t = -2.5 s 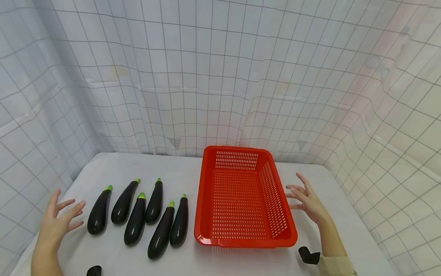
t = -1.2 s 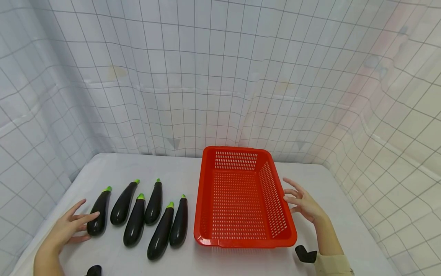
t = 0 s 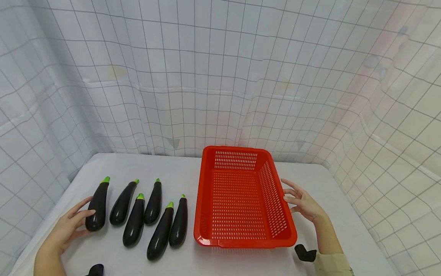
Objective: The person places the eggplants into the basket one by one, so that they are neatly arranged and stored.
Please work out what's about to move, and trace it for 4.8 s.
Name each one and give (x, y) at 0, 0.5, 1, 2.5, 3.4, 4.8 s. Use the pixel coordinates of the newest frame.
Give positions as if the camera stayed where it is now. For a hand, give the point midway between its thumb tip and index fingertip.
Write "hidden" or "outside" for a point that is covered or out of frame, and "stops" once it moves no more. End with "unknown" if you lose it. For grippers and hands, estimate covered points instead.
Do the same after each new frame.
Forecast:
dark purple eggplant: (98, 206) (109, 191) (128, 182) (204, 153) (232, 162) (230, 171)
left hand: (88, 201) (98, 190) (119, 177) (198, 152) (224, 167) (220, 173)

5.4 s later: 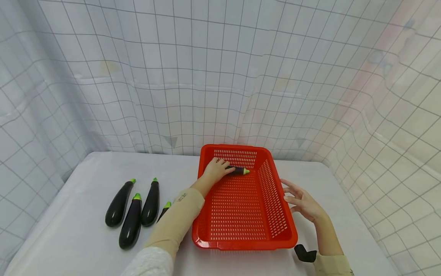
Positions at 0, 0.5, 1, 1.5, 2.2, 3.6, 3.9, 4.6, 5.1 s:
left hand: (221, 171) (223, 166) (220, 158) (205, 153) (152, 157) (95, 192) (98, 192) (105, 195) (109, 196)

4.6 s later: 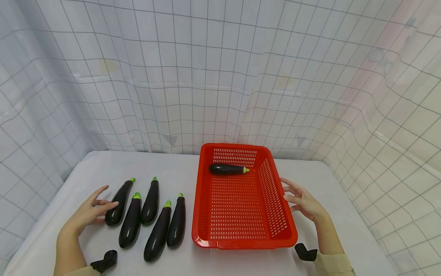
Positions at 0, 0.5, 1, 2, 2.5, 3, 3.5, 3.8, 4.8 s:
dark purple eggplant: (118, 203) (118, 203) (119, 203) (117, 191) (125, 181) (138, 164) (162, 153) (181, 149) (226, 156)
left hand: (105, 194) (109, 195) (109, 196) (108, 185) (116, 174) (128, 159) (152, 149) (173, 148) (219, 160)

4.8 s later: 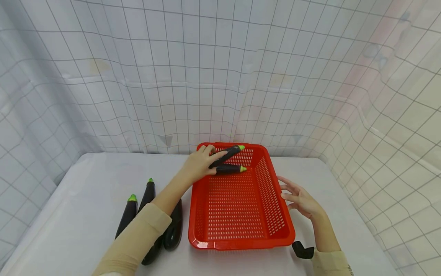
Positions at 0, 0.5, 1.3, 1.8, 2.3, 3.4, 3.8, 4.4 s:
dark purple eggplant: (222, 156) (230, 167) (226, 174) (226, 176) stops
left hand: (216, 160) (223, 169) (221, 176) (219, 175) (218, 176) (216, 169) (200, 165) (160, 169)

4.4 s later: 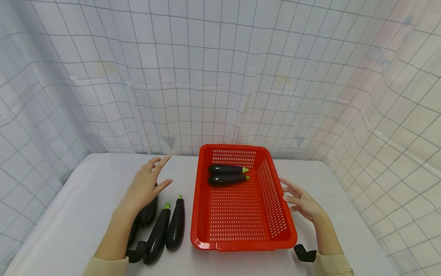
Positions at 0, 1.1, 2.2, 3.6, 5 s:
dark purple eggplant: (133, 227) (133, 227) (133, 227) (128, 223) (160, 182)
left hand: (164, 169) (107, 195) (115, 209) (121, 213) (153, 176)

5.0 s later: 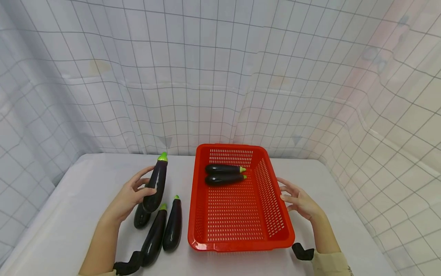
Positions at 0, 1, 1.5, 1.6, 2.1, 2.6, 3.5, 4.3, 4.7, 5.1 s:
dark purple eggplant: (156, 184) (210, 168) (224, 177) (226, 179) (228, 184) (227, 187) stops
left hand: (149, 177) (206, 168) (222, 181) (223, 182) (224, 188) (223, 188) (219, 190) (221, 187) (217, 184) (203, 174)

